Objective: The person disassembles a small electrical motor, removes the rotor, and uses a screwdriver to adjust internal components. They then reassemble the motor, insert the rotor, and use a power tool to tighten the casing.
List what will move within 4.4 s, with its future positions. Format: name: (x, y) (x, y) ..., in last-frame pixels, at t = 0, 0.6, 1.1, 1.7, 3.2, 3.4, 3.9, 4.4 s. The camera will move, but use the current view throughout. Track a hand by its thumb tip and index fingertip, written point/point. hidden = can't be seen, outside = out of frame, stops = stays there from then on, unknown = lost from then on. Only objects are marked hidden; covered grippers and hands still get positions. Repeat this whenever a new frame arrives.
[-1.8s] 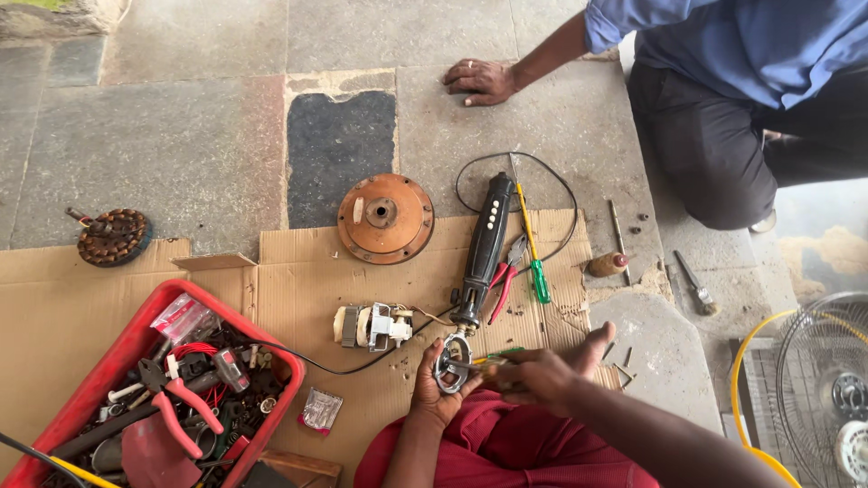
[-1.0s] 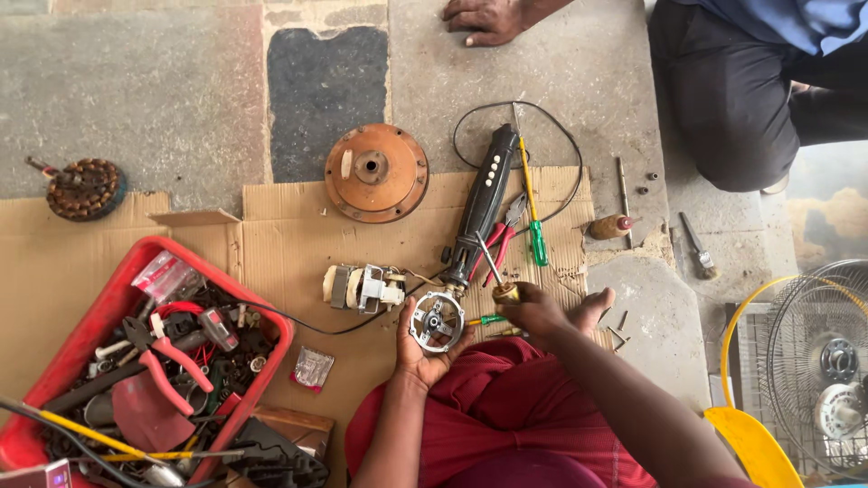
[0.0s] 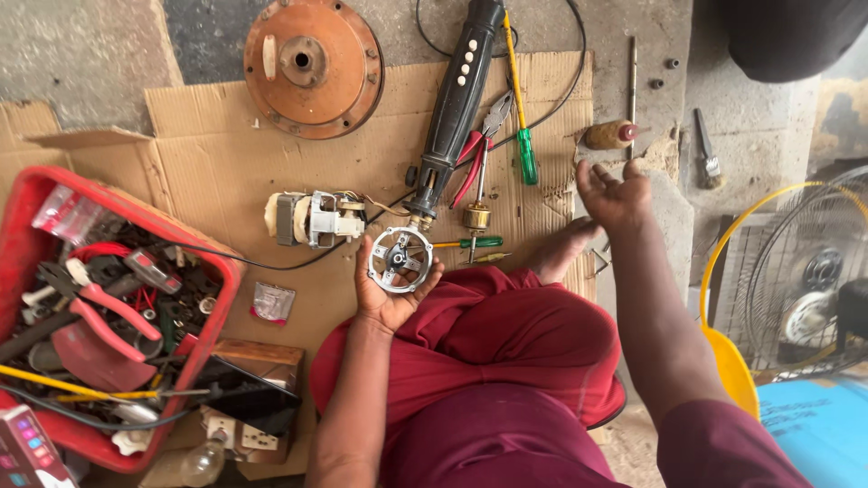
small oil bottle with red cap: (609, 134) (590, 145) (564, 158) (543, 170) (534, 177) (534, 177) (538, 168) (550, 151)
right hand: (634, 162)/(590, 167) (605, 138)/(587, 144) (570, 150)/(557, 150) (544, 173)/(551, 174) (529, 184)/(545, 177) (530, 184)/(545, 175) (535, 174)/(552, 169) (545, 156)/(562, 153)

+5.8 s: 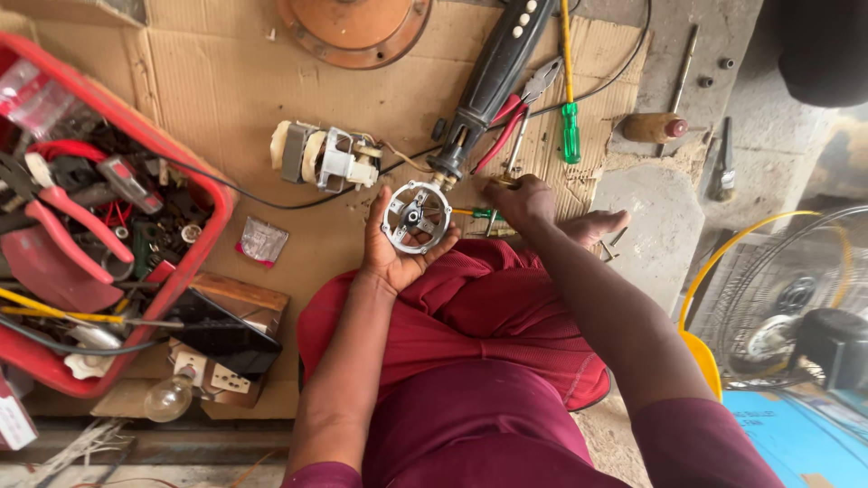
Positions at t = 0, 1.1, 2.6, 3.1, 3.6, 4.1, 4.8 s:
round silver motor front housing: (416, 217) (444, 208) (443, 212) (447, 209) (443, 207) (446, 207) (452, 210)
brass-coloured rotor with steel shaft: (502, 184) (467, 242) (437, 238) (450, 242) (480, 238) (477, 248) (458, 239)
left hand: (377, 189)/(434, 200) (407, 182)/(456, 186) (408, 188)/(465, 184) (411, 185)/(461, 182) (404, 183)/(458, 184) (404, 183)/(461, 182) (420, 192)/(463, 186)
right hand: (486, 189)/(509, 198) (499, 250)/(503, 203) (465, 239)/(449, 210) (480, 242)/(476, 204) (510, 244)/(516, 201) (508, 254)/(516, 210) (481, 214)/(488, 212)

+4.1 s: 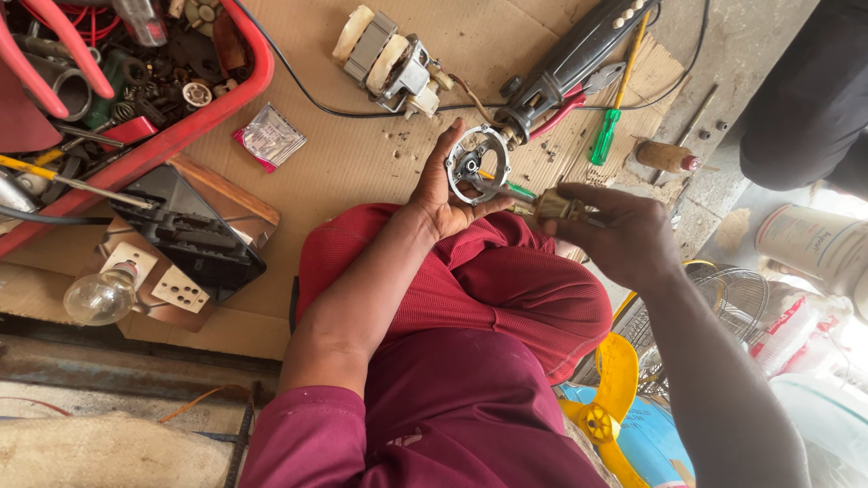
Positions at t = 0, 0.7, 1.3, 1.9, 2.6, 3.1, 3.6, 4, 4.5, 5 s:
round silver motor front housing: (477, 165) (480, 171) (476, 180) (475, 181) (475, 182) (475, 183) (472, 184) (475, 174) (470, 188) (472, 177)
brass-coloured rotor with steel shaft: (553, 206) (522, 195) (491, 185) (488, 184) (490, 187) (491, 185) (491, 183) (506, 195) (489, 187) (482, 181)
left hand: (452, 123)/(495, 147) (467, 138)/(488, 153) (477, 150)/(492, 161) (478, 150)/(489, 156) (481, 151)/(488, 157) (480, 152)/(486, 157) (479, 151)/(484, 158) stops
right hand: (551, 226)/(564, 188) (528, 182)/(525, 184) (489, 190)/(498, 168) (518, 161)/(503, 184) (493, 191)/(505, 169) (491, 190)/(505, 163) (489, 198)/(503, 174) (506, 212)/(524, 180) (486, 194)/(497, 174) (489, 176)/(491, 176)

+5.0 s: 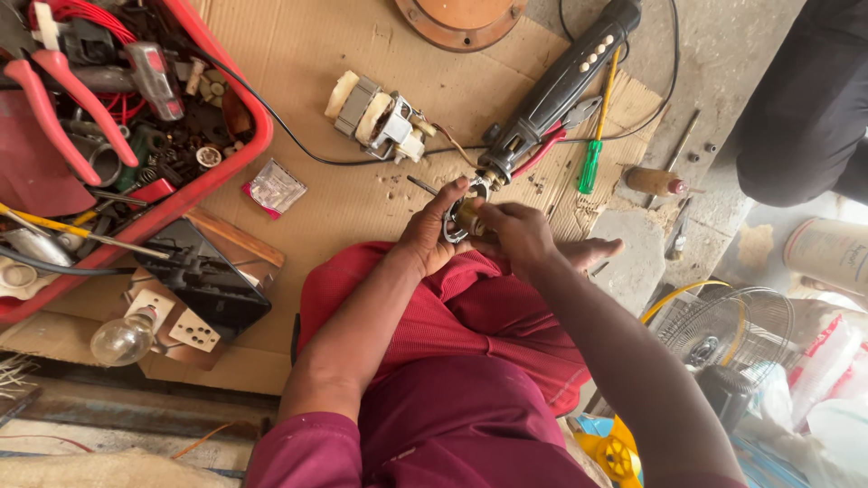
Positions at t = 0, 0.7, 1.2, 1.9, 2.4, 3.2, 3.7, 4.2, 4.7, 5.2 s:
round silver motor front housing: (462, 213) (468, 214) (464, 212) (449, 219) (456, 198) outside outside (576, 461) (594, 414) (568, 358)
brass-coloured rotor with steel shaft: (472, 216) (537, 250) (567, 203) (560, 181) stops
motor stator with taped copper windings: (359, 108) (359, 108) (359, 108) (359, 108) (404, 70) outside outside (618, 241) (550, 237) (569, 239)
black fan column with white buttons: (562, 88) (562, 88) (562, 88) (562, 88) (557, 54) (594, 306) (466, 273) (455, 220) (451, 241) (442, 222)
silver motor rear cover with wires: (397, 131) (397, 131) (397, 131) (379, 104) (363, 81) outside (768, 400) (628, 395) (620, 385) (606, 393)
left hand: (459, 188)/(473, 197) (456, 184)/(472, 194) (445, 179)/(480, 200) (442, 186)/(458, 188) (477, 220)/(472, 190) outside outside outside/(551, 366) outside/(579, 231) (751, 437)/(574, 182)
right hand: (477, 210)/(481, 210) (545, 265)/(553, 243) (566, 205)/(569, 200) (333, 135)/(377, 44) (382, 108)/(422, 38) outside outside (790, 415)/(721, 251) (693, 347)/(638, 245) (704, 336)/(627, 270)

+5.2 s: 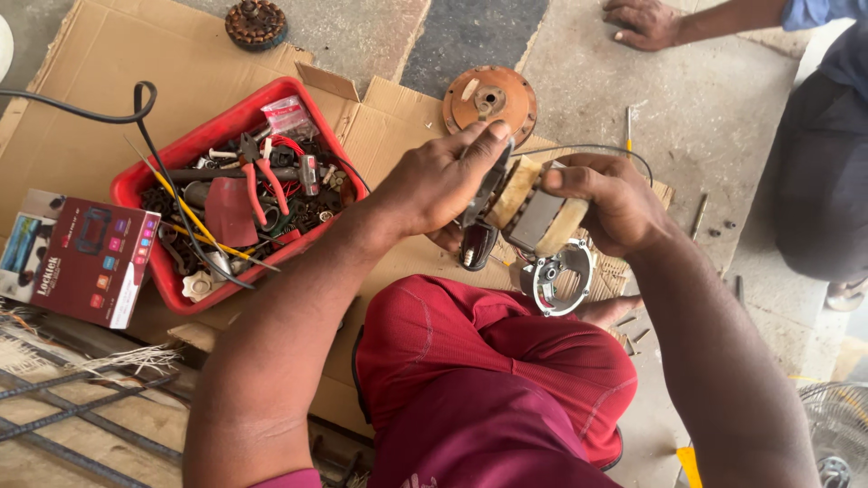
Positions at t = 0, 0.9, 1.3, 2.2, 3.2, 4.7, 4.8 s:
round silver motor front housing: (487, 183) (517, 199) (528, 211) hidden (437, 98) hidden hidden
brass-coloured rotor with steel shaft: (594, 260) (594, 260) (594, 260) (594, 260) (594, 260) (636, 198) (595, 166)
motor stator with taped copper windings: (537, 210) (551, 206) (563, 220) (517, 185) (419, 178) (427, 130) (427, 133)
black fan column with white buttons: (477, 244) (481, 253) (482, 248) (483, 236) (494, 184) (491, 170) (486, 161)
silver motor rear cover with wires: (559, 275) (569, 282) (570, 286) (543, 266) (520, 212) (499, 196) (499, 199)
left hand: (503, 131)/(484, 125) (529, 148)/(520, 141) (536, 166)/(535, 164) (510, 133)/(502, 114) (470, 92)/(464, 88) (460, 72)/(450, 78) (460, 71)/(450, 78)
right hand: (556, 176)/(539, 182) (564, 155)/(539, 170) (582, 166)/(546, 179) (545, 132)/(518, 161) (657, 174)/(651, 172) (620, 237)/(652, 190) (581, 193)/(613, 148)

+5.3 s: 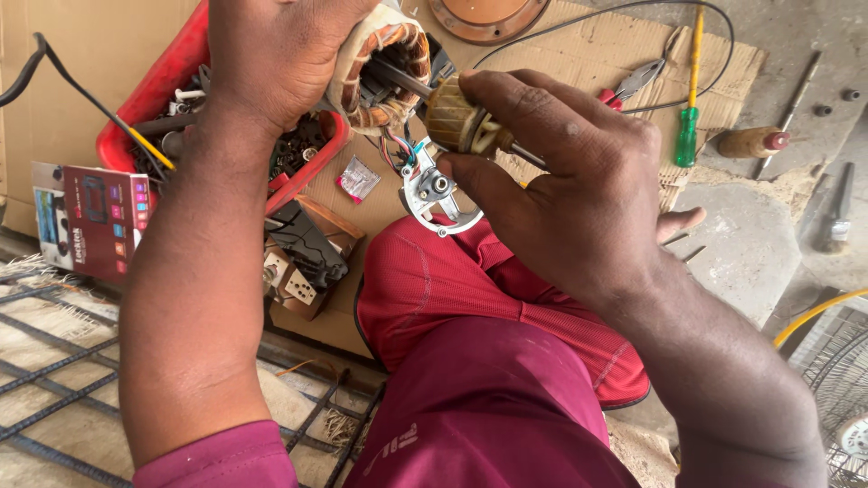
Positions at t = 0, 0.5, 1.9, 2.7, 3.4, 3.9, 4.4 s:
round silver motor front housing: hidden hidden (350, 14) (369, 17) (367, 9) (382, 20) (386, 17)
brass-coloured rotor with steel shaft: (461, 115) (461, 113) (437, 133) (437, 138) (432, 129) stops
motor stator with taped copper windings: (382, 70) (384, 65) (399, 102) (409, 108) (408, 96) (414, 104) (413, 107)
silver motor rear cover with wires: (441, 190) (448, 186) (430, 225) (436, 225) (439, 218) (441, 229) (440, 230)
left hand: outside outside outside (422, 1)/outside outside outside/(412, 7) (438, 4)/(417, 5)
right hand: (453, 157)/(479, 89) (445, 143)/(464, 74) (414, 175)/(444, 90) (417, 179)/(421, 113) (416, 168)/(424, 112) (409, 161)/(429, 107) (416, 149)/(434, 92)

